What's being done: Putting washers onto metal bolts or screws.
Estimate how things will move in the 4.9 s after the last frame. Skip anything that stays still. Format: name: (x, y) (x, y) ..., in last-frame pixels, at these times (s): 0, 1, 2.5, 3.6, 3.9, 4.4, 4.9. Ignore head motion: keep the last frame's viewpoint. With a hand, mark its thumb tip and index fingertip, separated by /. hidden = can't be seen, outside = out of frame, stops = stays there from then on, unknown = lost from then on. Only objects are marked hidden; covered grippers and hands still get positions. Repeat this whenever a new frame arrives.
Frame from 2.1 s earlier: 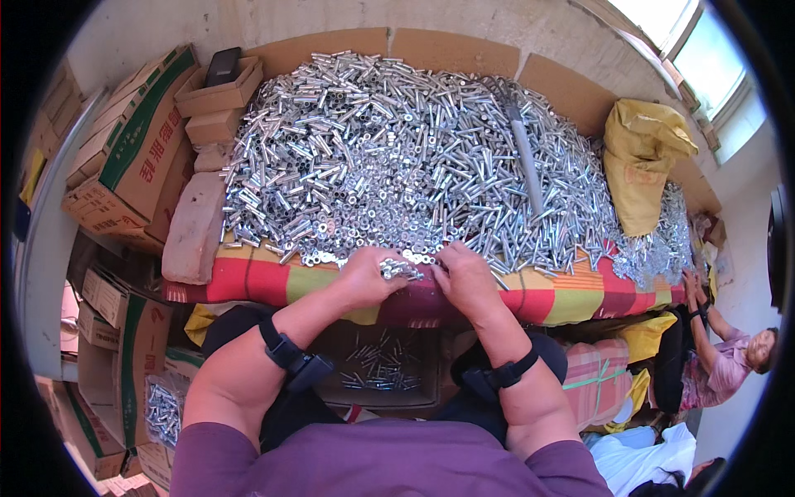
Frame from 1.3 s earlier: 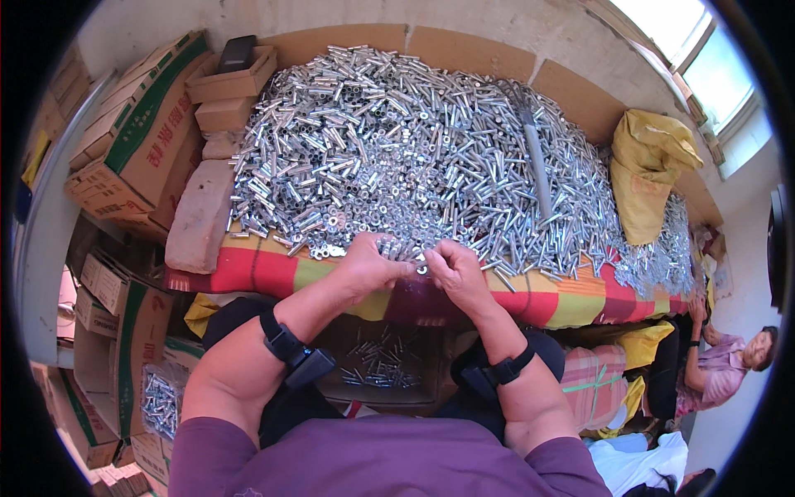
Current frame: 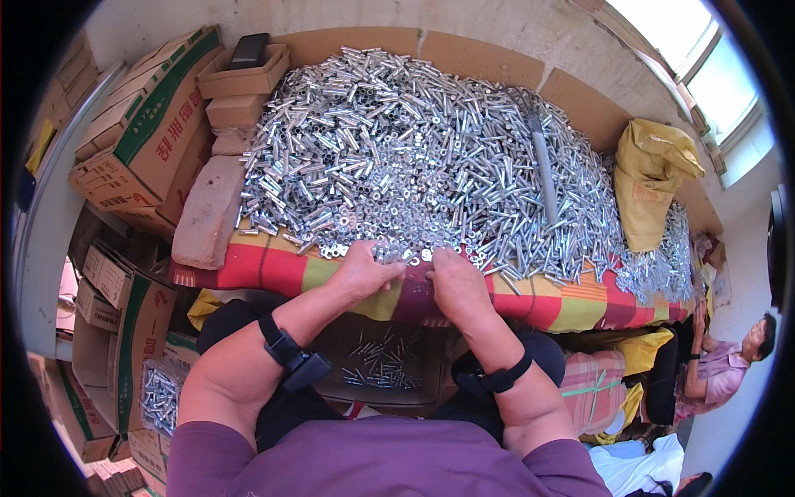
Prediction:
bunch of silver bolts: (388, 253) (398, 260) (386, 267) (375, 257) (383, 257) (378, 263) (367, 252)
left hand: (405, 269)/(401, 267) (409, 277)/(406, 266) (405, 284)/(405, 285) (392, 269)/(389, 264) (402, 272)/(395, 266) (398, 277)/(396, 272) (390, 264)/(386, 258)
right hand: (435, 273)/(439, 267) (444, 267)/(450, 260) (457, 249)/(460, 244) (436, 260)/(441, 256) (444, 260)/(445, 256) (414, 265)/(415, 267) (420, 261)/(423, 252)

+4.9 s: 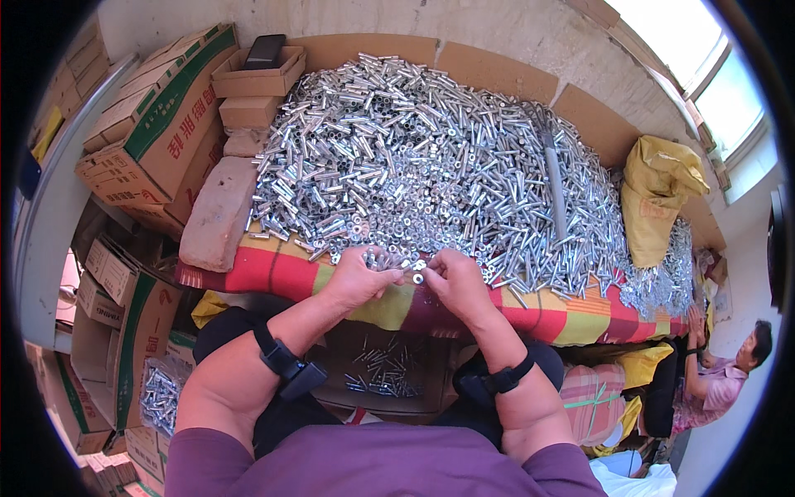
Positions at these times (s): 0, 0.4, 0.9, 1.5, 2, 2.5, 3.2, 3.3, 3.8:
bunch of silver bolts: (379, 261) (395, 261) (409, 255) (400, 280) (397, 260) (402, 272) (377, 258) (378, 258) (401, 275)
left hand: (401, 274)/(397, 268) (415, 275)/(411, 276) (430, 274)/(425, 271) (414, 300)/(414, 296) (411, 274)/(409, 275) (417, 287)/(412, 284) (399, 270)/(397, 268) (399, 270)/(397, 269) (417, 290)/(416, 287)
right hand: (430, 271)/(433, 263) (433, 269)/(428, 260) (454, 244)/(442, 248) (477, 264)/(480, 262) (435, 280)/(443, 274) (434, 285)/(441, 291) (423, 287)/(435, 280) (423, 288)/(434, 280) (436, 280)/(437, 283)

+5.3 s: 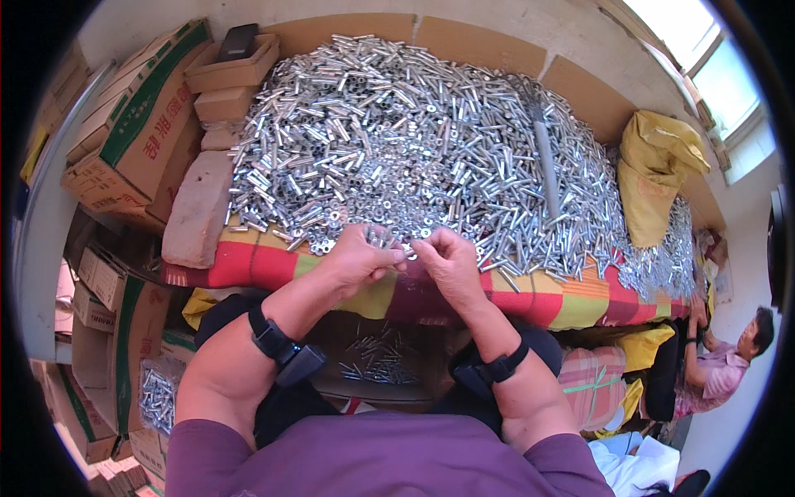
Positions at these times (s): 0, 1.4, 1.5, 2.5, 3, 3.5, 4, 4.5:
bunch of silver bolts: (381, 239) (372, 259) (366, 248) (380, 250) (358, 242) (382, 246) (380, 250) (383, 242)
left hand: (405, 256)/(402, 257) (385, 257)/(390, 265) (384, 251)/(388, 257) (403, 267)/(403, 262) (383, 253)/(379, 249) (401, 258)/(399, 255) stops
right hand: (417, 246)/(419, 254) (441, 248)/(444, 243) (433, 254)/(436, 248) (430, 254)/(430, 258) (421, 244)/(428, 247) (445, 257)/(452, 253) (427, 255)/(424, 247) (420, 249)/(423, 256)

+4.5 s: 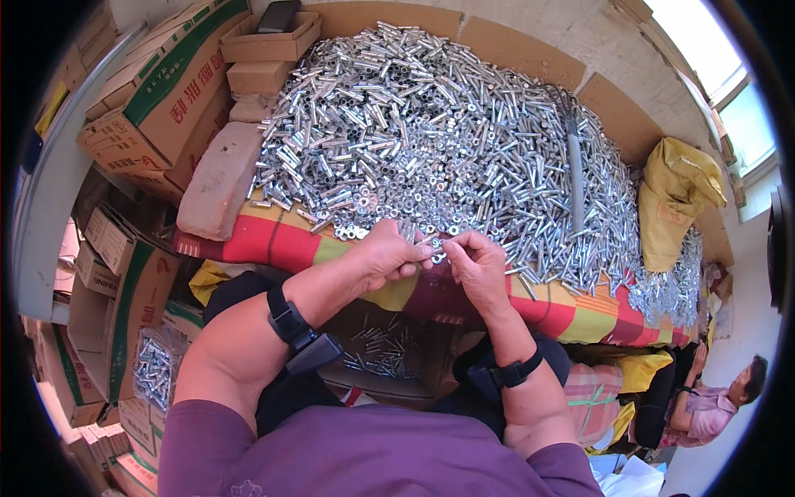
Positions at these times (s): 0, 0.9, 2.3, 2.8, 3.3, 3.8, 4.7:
bunch of silver bolts: (410, 234) (392, 252) (393, 230) (401, 236) (403, 220) (418, 246) (400, 246)
silver bolt with washer: hidden hidden hidden (426, 248) (429, 235) (445, 266) hidden
left hand: (432, 250)/(425, 246) (404, 262)/(412, 259) (416, 242)/(413, 240) (421, 248)/(420, 249) (424, 238)/(423, 237) (435, 265)/(433, 263) (411, 259)/(413, 263)
right hand: (446, 245)/(447, 253) (450, 248)/(447, 240) (445, 230)/(448, 231) (445, 243)/(443, 237) (440, 230)/(443, 230) (477, 208)/(443, 216) (438, 238)/(443, 239)

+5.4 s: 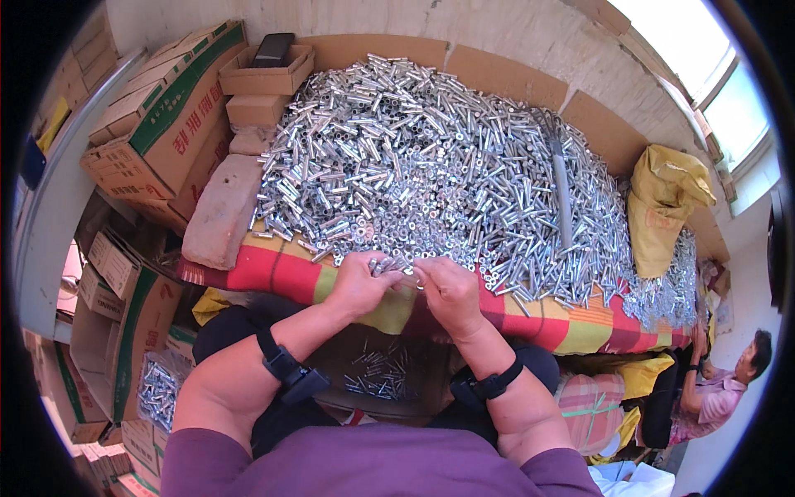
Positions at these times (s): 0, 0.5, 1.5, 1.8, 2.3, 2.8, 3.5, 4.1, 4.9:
bunch of silver bolts: (385, 265) (400, 261) (421, 269) (414, 263) (393, 275) (416, 271) (398, 263) (405, 269) (410, 267)
left hand: (401, 274)/(399, 275) (420, 272)/(416, 271) (440, 281)/(439, 280) (434, 278)/(431, 277) (419, 285)/(416, 286) (434, 285)/(433, 280) (416, 274)/(414, 274) (427, 282)/(430, 281) (431, 279)/(429, 277)
right hand: (420, 273)/(419, 267) (449, 266)/(458, 264) (461, 276)/(460, 271) (445, 269)/(449, 278) (470, 253)/(440, 235) (486, 276)/(494, 279) (460, 283)/(469, 280) (448, 270)/(446, 275) (449, 264)/(450, 265)

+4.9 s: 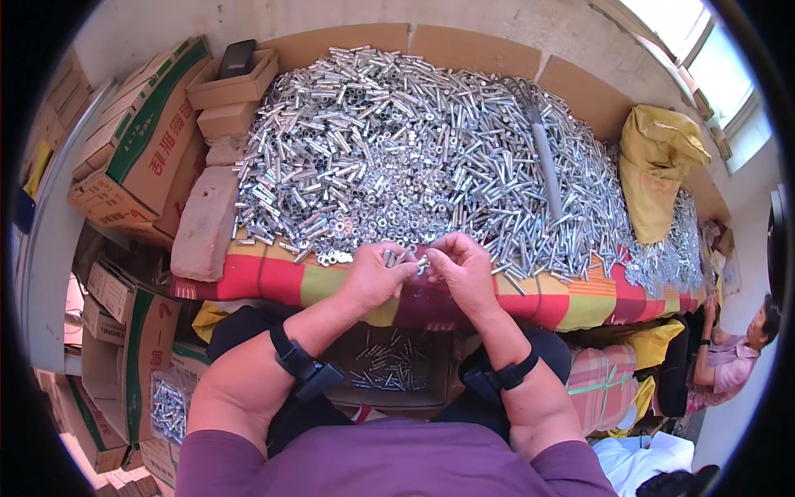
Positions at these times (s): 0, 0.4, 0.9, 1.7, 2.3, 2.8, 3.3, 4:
bunch of silver bolts: (394, 257) (403, 259) (393, 252) (383, 274) (377, 255) (368, 256) (390, 265) (371, 249)
silver bolt with washer: (419, 263) (426, 263) (419, 258) (404, 306) hidden hidden hidden hidden
left hand: (416, 267)/(414, 265) (422, 267)/(420, 273) (416, 261)/(414, 267) (401, 289)/(395, 292) (395, 261)/(396, 259) (384, 265)/(382, 263) (409, 278)/(408, 277) (393, 255)/(394, 254)
right hand: (433, 250)/(434, 250) (444, 262)/(436, 256) (438, 255)/(436, 248) (457, 248)/(459, 247) (449, 251)/(456, 249) (428, 257)/(426, 251) (429, 268)/(424, 269) (438, 254)/(441, 248)

